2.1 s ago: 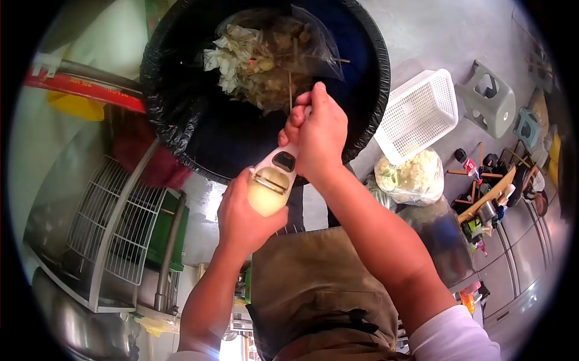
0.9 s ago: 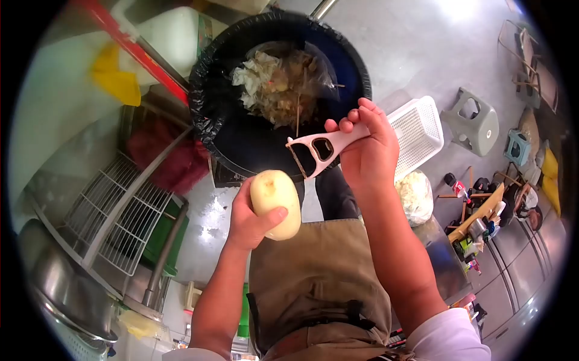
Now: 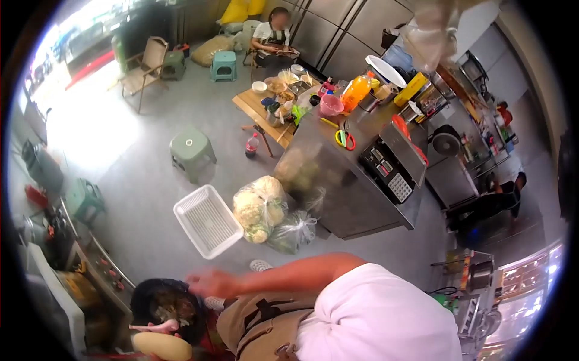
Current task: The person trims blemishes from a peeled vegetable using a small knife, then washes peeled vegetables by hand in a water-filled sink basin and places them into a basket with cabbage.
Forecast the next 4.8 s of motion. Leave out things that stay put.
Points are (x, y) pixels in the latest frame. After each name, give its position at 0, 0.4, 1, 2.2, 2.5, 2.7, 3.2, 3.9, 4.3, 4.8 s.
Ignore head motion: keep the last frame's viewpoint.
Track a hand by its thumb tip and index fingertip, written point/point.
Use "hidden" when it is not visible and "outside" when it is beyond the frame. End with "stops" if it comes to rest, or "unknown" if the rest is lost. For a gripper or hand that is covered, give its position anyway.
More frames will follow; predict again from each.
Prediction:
peeled potato: (163, 346) (230, 346) (264, 322) outside outside outside outside outside outside outside
pink Y-shaped peeler: (157, 328) (172, 344) (220, 330) outside outside outside outside outside outside hidden
small green-handled knife: hidden hidden (347, 130) outside outside outside outside outside outside outside
left hand: (149, 356)/(145, 327) (215, 358)/(211, 338) (252, 332)/(237, 313) outside outside outside outside outside outside outside
right hand: (193, 290)/(188, 283) (340, 134)/(344, 136) (352, 130)/(349, 134) outside outside outside outside outside outside outside

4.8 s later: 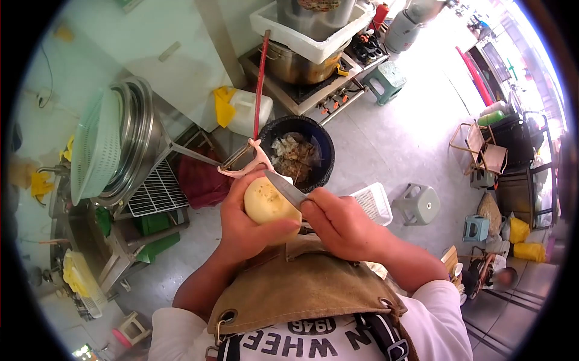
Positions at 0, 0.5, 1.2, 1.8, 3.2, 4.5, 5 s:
peeled potato: (271, 203) (277, 205) (281, 209) (280, 207) (270, 216) (268, 215) (262, 206)
pink Y-shaped peeler: (251, 162) (257, 168) (264, 170) (266, 169) (258, 172) (254, 174) (247, 164)
small green-handled knife: (292, 194) (297, 196) (299, 203) (295, 202) (280, 237) (271, 226) (272, 207)
left hand: (295, 224)/(274, 175) (302, 224)/(273, 180) (305, 227)/(279, 186) (306, 231)/(283, 182) (280, 248)/(279, 188) (282, 236)/(267, 178) (273, 222)/(262, 169)
right hand: (308, 209)/(312, 211) (308, 217)/(316, 214) (306, 224)/(314, 220) (301, 226)/(311, 223) (295, 253)/(308, 245) (288, 245)/(307, 240) (285, 222)/(300, 225)

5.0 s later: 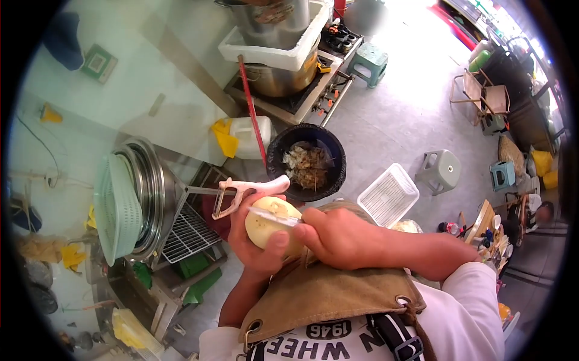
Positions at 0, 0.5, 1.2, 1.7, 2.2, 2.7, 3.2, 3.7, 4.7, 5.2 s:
peeled potato: (272, 222) (275, 218) (272, 219) (275, 221) (286, 220) (288, 232) (281, 227) (283, 223) (281, 207) (280, 207)
pink Y-shaped peeler: (248, 190) (248, 186) (257, 174) (256, 179) (259, 183) (280, 180) (268, 177) (271, 175) (257, 176) (268, 173)
small green-handled knife: (283, 220) (294, 228) (318, 218) (313, 223) (315, 228) (315, 222) (314, 212) (308, 215) (304, 190) (302, 190)
left hand: (285, 234)/(263, 189) (291, 236)/(266, 183) (287, 235)/(283, 180) (296, 237)/(286, 187) (312, 242)/(286, 186) (278, 245)/(298, 191) (284, 245)/(290, 186) (290, 241)/(290, 187) (308, 236)/(276, 183) (320, 225)/(282, 176)
right hand: (298, 230)/(315, 229) (311, 237)/(321, 234) (334, 227)/(340, 228) (330, 235)/(337, 233) (328, 241)/(338, 240) (331, 231)/(340, 226) (328, 231)/(342, 222) (319, 229)/(331, 227) (302, 225)/(308, 205) (306, 215)/(302, 203)

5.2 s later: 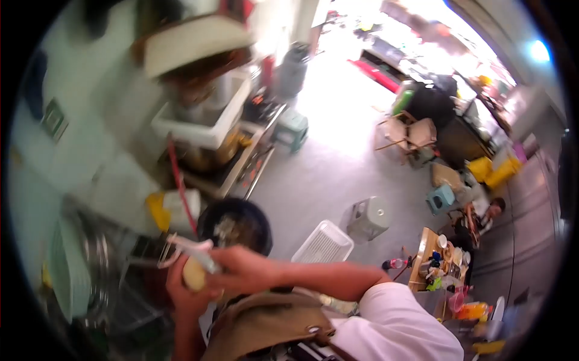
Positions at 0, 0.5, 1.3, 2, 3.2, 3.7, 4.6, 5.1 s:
peeled potato: (194, 273) (185, 280) (209, 317) outside outside (91, 357) stops
pink Y-shaped peeler: (181, 247) (167, 251) (209, 258) (239, 318) (90, 356) hidden hidden outside
small green-handled knife: (206, 260) (202, 235) (249, 261) hidden (98, 360) hidden hidden (87, 351)
left hand: (226, 286)/(194, 249) (195, 281)/(182, 254) (195, 293)/(203, 282) outside (108, 359)/(105, 359) (122, 358)/(115, 351) (119, 356)/(121, 357) outside
right hand: (211, 278)/(209, 270) (209, 253)/(215, 254) (226, 251)/(231, 253) (249, 309)/(251, 309) (93, 353)/(97, 354) (115, 342)/(114, 339) (125, 346)/(127, 346) (95, 356)/(92, 350)

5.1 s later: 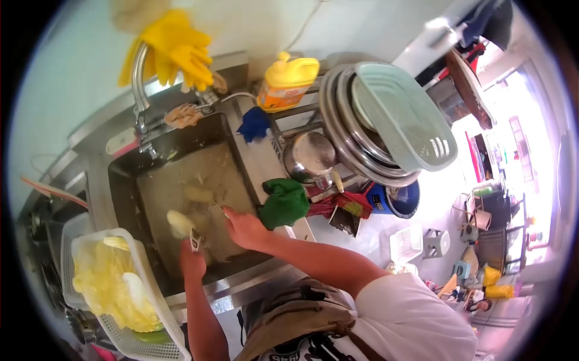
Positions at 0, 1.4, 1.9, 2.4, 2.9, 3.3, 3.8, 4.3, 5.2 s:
pink Y-shaped peeler: (194, 242) (331, 276) (425, 289) outside outside hidden hidden hidden hidden
small green-handled knife: (226, 214) (342, 282) (426, 291) outside outside hidden hidden hidden hidden
peeled potato: hidden (198, 264) (198, 264) (198, 264) (198, 264) (198, 264) (198, 264) (197, 250) (208, 231)
left hand: (197, 250)/(194, 242) (319, 285)/(310, 275) (410, 305)/(417, 292) (392, 298)/(391, 286) (372, 289)/(369, 287) (321, 313)/(315, 314) (252, 336)/(250, 334) (220, 329)/(215, 327) (196, 230)/(197, 230)
right hand: (230, 227)/(227, 214) (333, 264)/(328, 272) (417, 287)/(409, 287) outside (422, 358)/(422, 360) (408, 302)/(405, 304) (307, 294)/(303, 283) (206, 264)/(207, 251) (223, 232)/(219, 219)

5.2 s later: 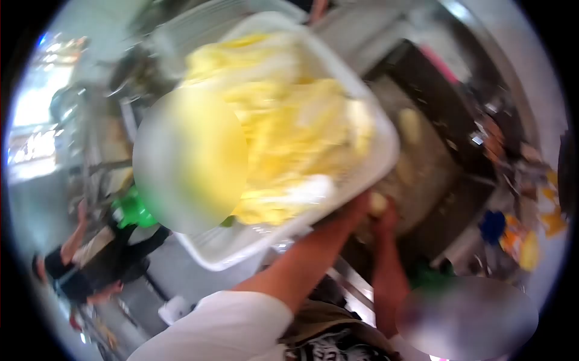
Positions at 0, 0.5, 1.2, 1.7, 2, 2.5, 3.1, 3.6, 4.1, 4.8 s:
peeled potato: (377, 204) (373, 204) (368, 204) (374, 198) (384, 195) (387, 196) (386, 198) (382, 203) (382, 198) (374, 198)
left hand: (381, 198)/(377, 194) (376, 205)/(374, 202) (376, 200)/(370, 194) (379, 202)/(376, 193) (374, 200)/(374, 190) (378, 198)/(380, 192) (377, 196)/(379, 193) (379, 207)/(380, 202) (373, 214)/(376, 198) (366, 213)/(369, 196)
right hand: (370, 206)/(381, 195) (368, 194)/(373, 188) (381, 194)/(380, 193) (375, 198)/(381, 194) (394, 190)/(398, 185) (391, 191)/(398, 183) (395, 188)/(396, 183) (391, 192)/(392, 188) (388, 198)/(388, 187) (382, 200)/(380, 197)

